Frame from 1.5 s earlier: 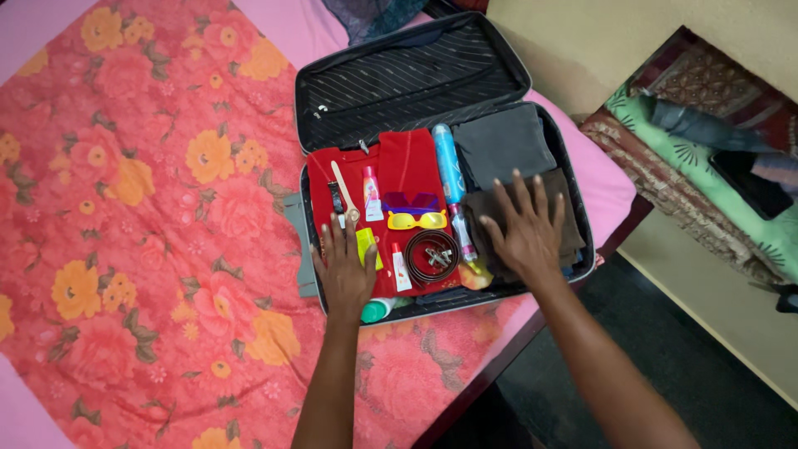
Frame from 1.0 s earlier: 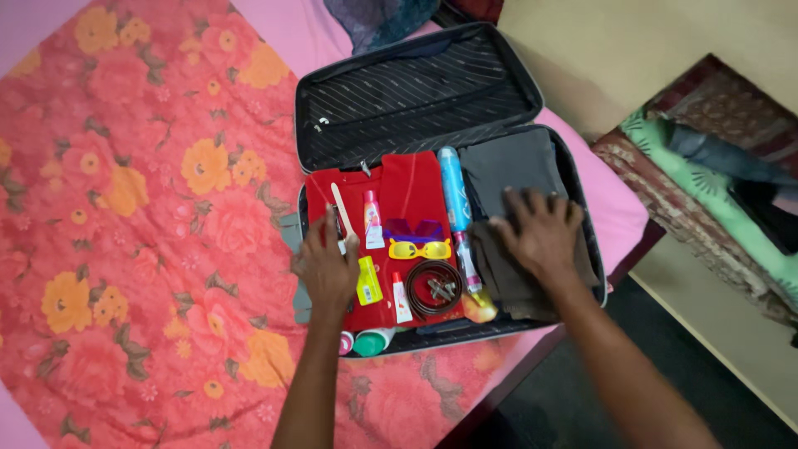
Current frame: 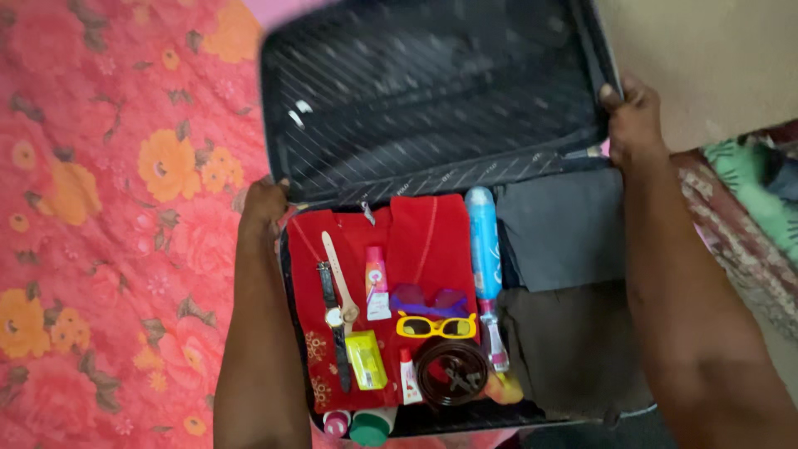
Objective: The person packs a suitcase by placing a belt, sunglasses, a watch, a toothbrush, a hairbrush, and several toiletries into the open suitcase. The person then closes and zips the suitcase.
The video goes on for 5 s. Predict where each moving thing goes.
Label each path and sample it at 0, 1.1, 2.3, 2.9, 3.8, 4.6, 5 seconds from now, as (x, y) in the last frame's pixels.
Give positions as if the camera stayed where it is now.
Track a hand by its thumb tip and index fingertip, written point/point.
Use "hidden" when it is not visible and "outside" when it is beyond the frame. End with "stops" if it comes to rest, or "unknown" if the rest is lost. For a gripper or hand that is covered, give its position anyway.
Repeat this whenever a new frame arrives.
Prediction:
navy and red suitcase: (455, 262) (482, 322) (503, 348) (500, 352) (502, 351) (501, 343) (508, 335)
left hand: (287, 183)/(293, 178) (276, 379)/(279, 346) (282, 262)/(295, 241) (273, 253)/(279, 246) (255, 278)/(263, 275) (279, 244)/(284, 242) (279, 253)/(281, 251)
right hand: (598, 93)/(594, 86) (690, 333)/(682, 305) (297, 239)/(302, 237) (294, 248)/(291, 250) (266, 288)/(277, 279) (281, 274)/(282, 265) (284, 273)/(284, 269)

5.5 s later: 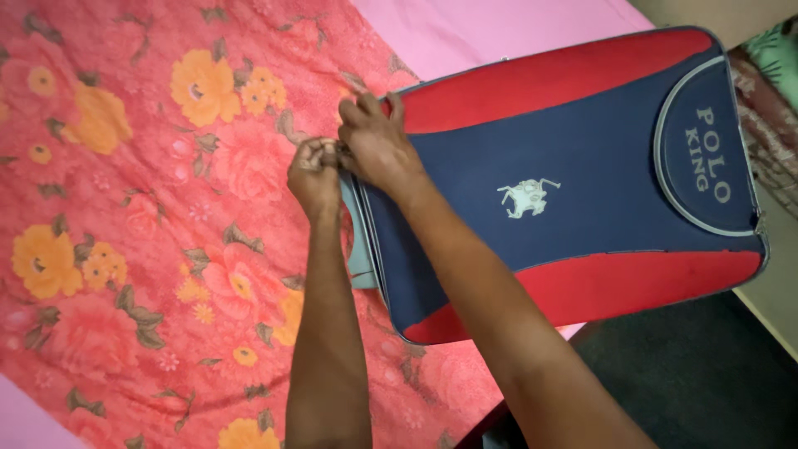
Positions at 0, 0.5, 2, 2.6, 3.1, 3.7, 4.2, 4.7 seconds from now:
navy and red suitcase: (555, 187) (551, 176) (553, 170) (556, 164) (556, 166) (559, 168) (558, 161) (563, 163)
left hand: (331, 143)/(331, 140) (332, 183)/(333, 179) (365, 290)/(365, 287) (373, 306)/(372, 302) (378, 315)/(378, 309) (395, 314)/(398, 313) (418, 327)/(413, 317) (430, 306)/(433, 300)
right hand: (341, 150)/(351, 144) (342, 182)/(345, 181) (378, 298)/(376, 295) (390, 320)/(381, 312) (395, 325)/(391, 320) (415, 336)/(402, 324) (430, 321)/(427, 320) (452, 320)/(448, 318)

